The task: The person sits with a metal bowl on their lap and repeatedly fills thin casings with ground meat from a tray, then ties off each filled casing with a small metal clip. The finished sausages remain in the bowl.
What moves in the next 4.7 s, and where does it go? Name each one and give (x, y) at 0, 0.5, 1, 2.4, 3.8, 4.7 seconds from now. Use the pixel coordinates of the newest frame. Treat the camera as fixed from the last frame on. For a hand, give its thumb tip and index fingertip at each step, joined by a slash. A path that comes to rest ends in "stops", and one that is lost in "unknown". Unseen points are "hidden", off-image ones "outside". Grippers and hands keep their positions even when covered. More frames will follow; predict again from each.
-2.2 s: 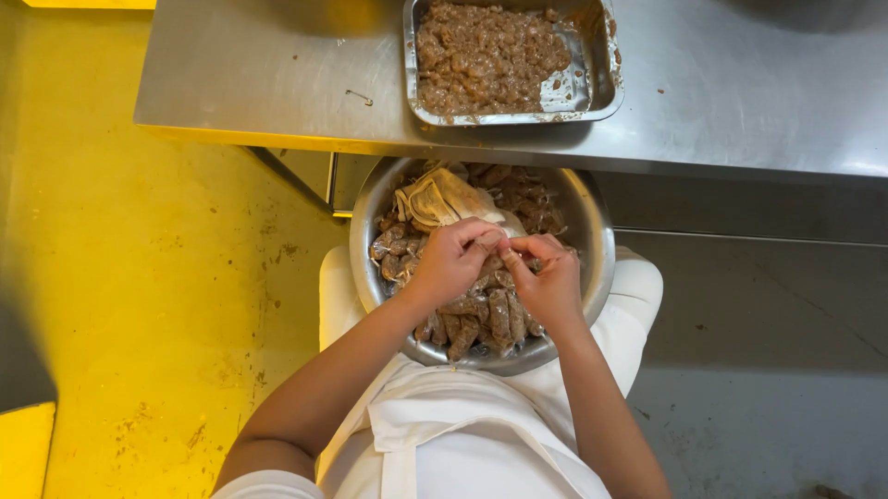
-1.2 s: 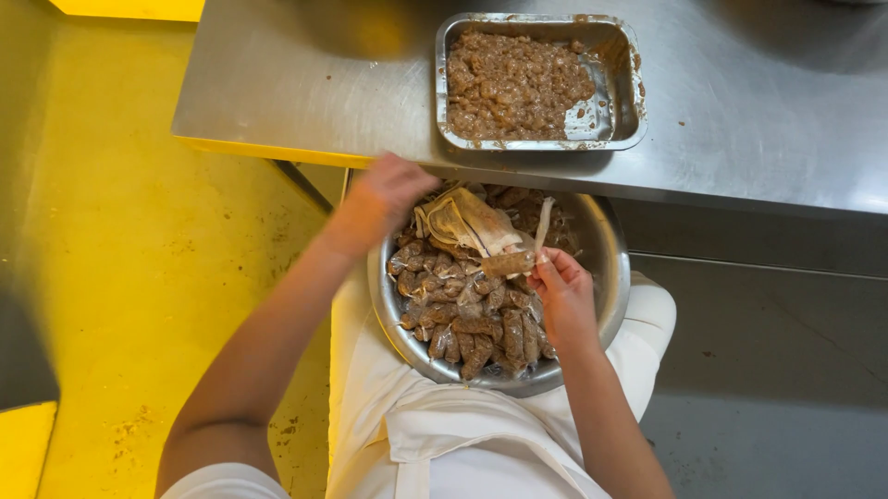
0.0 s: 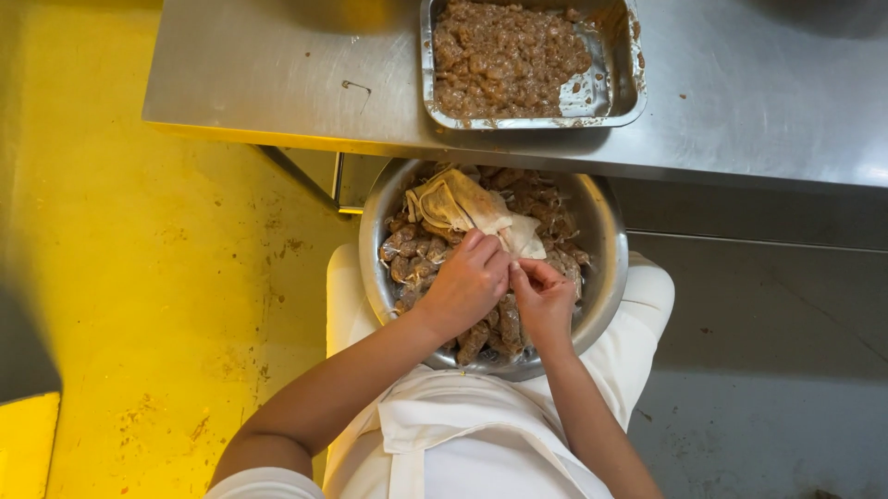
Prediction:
sausage in clear casing: (509, 274) (502, 289) (527, 288) hidden hidden hidden
sausage in clear casing: hidden hidden hidden hidden (516, 291) (624, 288)
left hand: (507, 269)/(502, 270) (498, 282)/(502, 280) (495, 249)/(493, 241) (471, 36)/outside (501, 198)/(512, 221) (539, 131)/(553, 67)
right hand: (513, 268)/(508, 266) (504, 282)/(509, 275) (541, 263)/(527, 267) (542, 252)/(556, 247) (521, 264)/(509, 274) (637, 274)/(619, 277)

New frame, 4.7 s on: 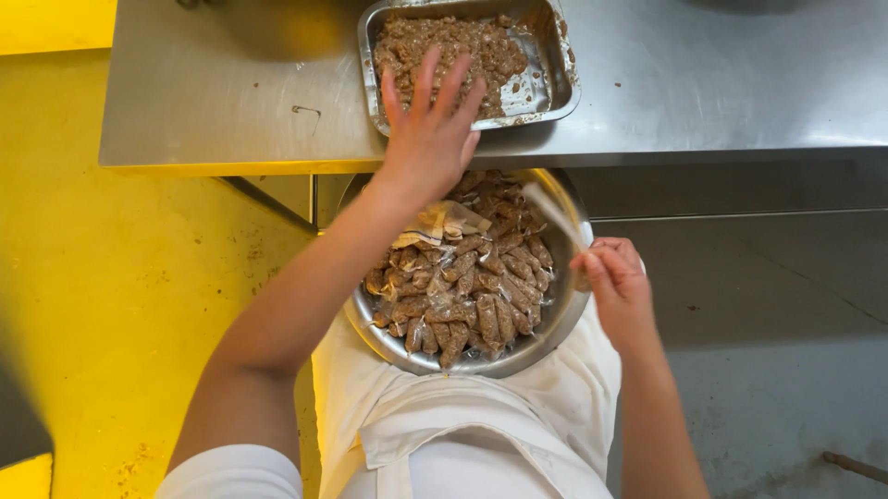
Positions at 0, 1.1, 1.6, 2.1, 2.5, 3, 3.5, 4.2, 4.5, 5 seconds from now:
stained beige cloth: (441, 223) (441, 223) (441, 223) (441, 223) (441, 223) (441, 223) (441, 223) (419, 227) (411, 228) (382, 213)
sausage in clear casing: (580, 273) (439, 291) (468, 257) (463, 269) (469, 272) (475, 278) (480, 283) (444, 279) (437, 287) hidden
left hand: (479, 137)/(483, 77) (327, 136)/(323, 128) (387, 179)/(392, 180) (451, 228)/(452, 220) (408, 187)/(416, 169) (467, 275)/(462, 274) (476, 280)/(477, 278) (440, 255)/(444, 254) (407, 235)/(408, 228) (375, 64)/outside
right hand: (590, 258)/(574, 264) (453, 274)/(450, 275) (498, 238)/(492, 239) (491, 247)/(485, 249) (494, 261)/(490, 259) (479, 272)/(485, 265) (484, 277)/(473, 271) (446, 274)/(442, 277) (436, 273)/(429, 278) (494, 249)/(477, 234)

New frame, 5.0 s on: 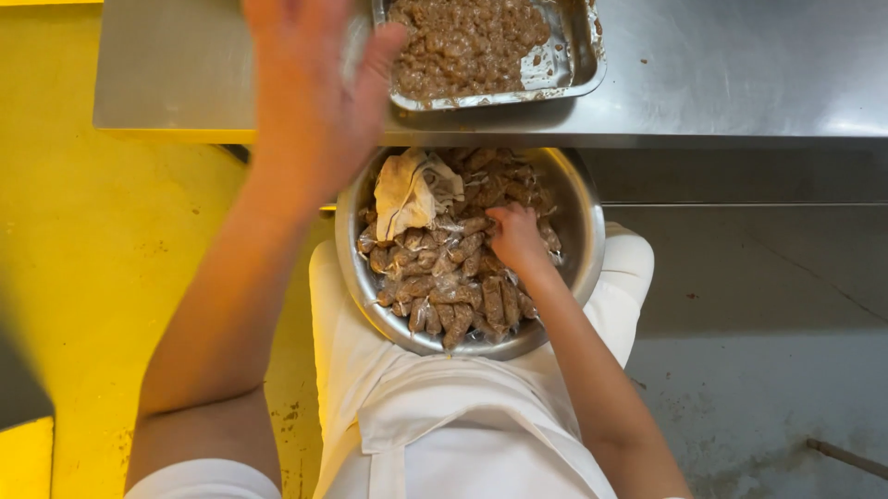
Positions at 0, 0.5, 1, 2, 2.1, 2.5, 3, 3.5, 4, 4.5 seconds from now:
metal safety pin: (314, 54) (314, 54) (314, 54) (314, 54) (314, 54) (339, 94) (375, 149) (416, 211) (330, 81) (330, 81)
sausage in clear casing: hidden (512, 262) (481, 275) (467, 247) (481, 266) (492, 257) (491, 250) (487, 249) (479, 251) (475, 266)
left hand: (395, 19)/outside (498, 251)/(508, 246) (476, 207)/(489, 228) (458, 191)/(468, 222) (427, 155)/(437, 172) (381, 142)/(360, 102) (489, 232)/(501, 229) (457, 188)/(458, 179) (491, 245)/(493, 239) (486, 240)/(484, 230)
right hand: (503, 230)/(486, 214) (520, 242)/(493, 265) (490, 242)/(478, 247) (478, 244)/(466, 263) (490, 251)/(482, 269) (504, 237)/(498, 236) (508, 221)/(504, 220) (510, 229)/(504, 232) (485, 251)/(488, 248) (478, 257)/(477, 250)

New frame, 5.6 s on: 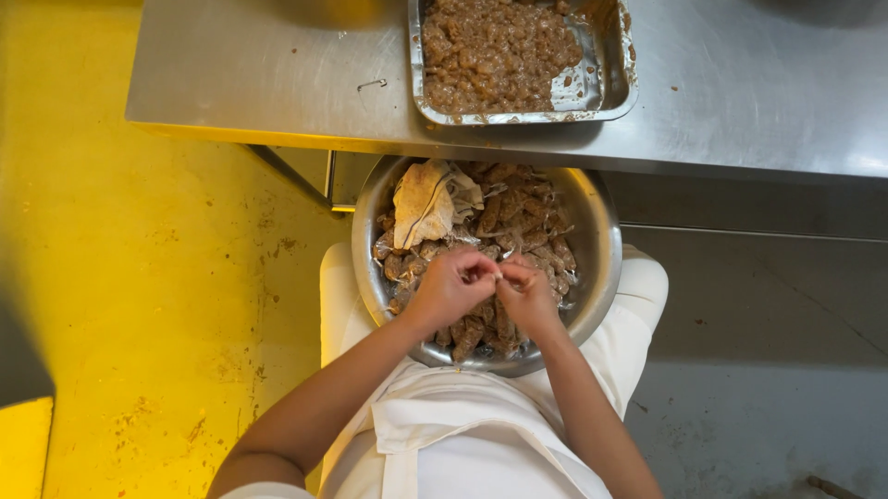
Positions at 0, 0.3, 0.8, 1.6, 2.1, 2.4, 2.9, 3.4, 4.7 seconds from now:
stained beige cloth: (434, 201) (443, 196) (445, 223) (450, 211) stops
sausage in clear casing: (498, 284) (490, 286) (441, 281) hidden hidden hidden hidden hidden hidden
sausage in clear casing: hidden hidden hidden (511, 231) (496, 277) (494, 246) (509, 261) (501, 261) (514, 282)
left hand: (494, 285)/(496, 278) (436, 221)/(438, 218) (421, 227)/(428, 245) (501, 242)/(500, 236) (474, 156)/(480, 168) (501, 189)/(510, 204) (377, 125)/(375, 86) (489, 227)/(499, 226) (508, 261)/(525, 244)
right hand: (494, 282)/(484, 277) (494, 260)/(481, 263) (448, 276)/(437, 278) (517, 229)/(511, 219) (503, 241)/(494, 249) (501, 239)/(483, 237) (513, 255)/(506, 267) (525, 232)/(522, 228) (511, 260)/(496, 261)

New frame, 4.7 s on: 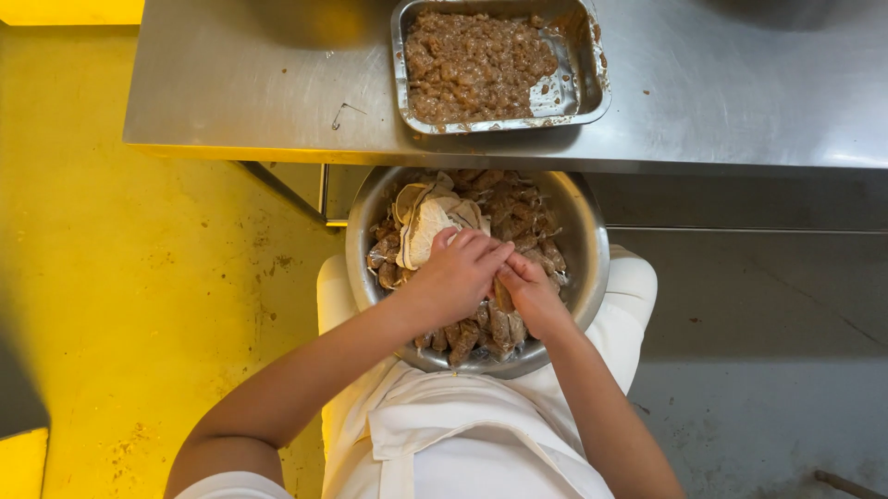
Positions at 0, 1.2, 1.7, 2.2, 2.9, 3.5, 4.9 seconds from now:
stained beige cloth: (436, 219) (436, 219) (436, 219) (436, 219) (419, 220) (454, 234) (405, 214)
sausage in clear casing: (501, 291) (491, 278) (487, 287) (474, 306) (501, 297) (469, 278) hidden
left hand: (494, 271)/(510, 253) (481, 261)/(490, 274) (484, 288)/(484, 278) (474, 295)/(478, 287) (481, 244)/(483, 234) (478, 276)/(467, 262) (484, 258)/(486, 264)
right hand: (497, 269)/(483, 272) (502, 249)/(495, 256) (487, 283)/(486, 278) (479, 287)/(482, 275) (510, 271)/(498, 274) (465, 271)/(460, 279) (496, 240)/(498, 230)

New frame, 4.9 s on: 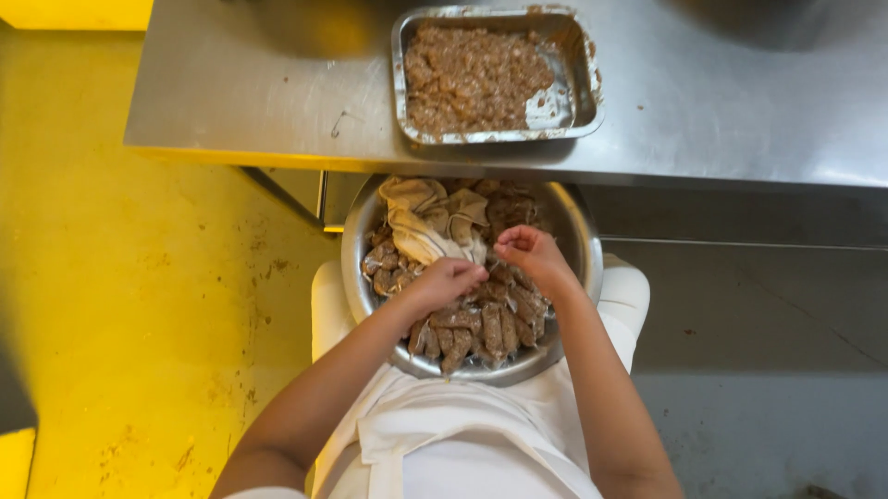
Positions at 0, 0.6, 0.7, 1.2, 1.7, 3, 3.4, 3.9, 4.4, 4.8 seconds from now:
sausage in clear casing: hidden (490, 267) (492, 272) (466, 295) (475, 285) (497, 276) (495, 289) (497, 299) (513, 290) (586, 293)
left hand: (485, 267)/(487, 274) (477, 278)/(478, 287) (487, 256)/(489, 269) (478, 249)/(485, 271) (483, 250)/(485, 277) (487, 264)/(505, 256) (347, 111)/(350, 91) (488, 267)/(509, 257) (503, 286)/(502, 277) (428, 154)/(459, 106)
right hand: (497, 250)/(499, 241) (487, 266)/(491, 269) (488, 284)/(492, 285) (472, 289)/(455, 288) (471, 279)/(454, 290) (499, 251)/(494, 251) (507, 264)/(501, 281) (495, 275)/(484, 280) (518, 283)/(512, 294) (596, 281)/(580, 287)

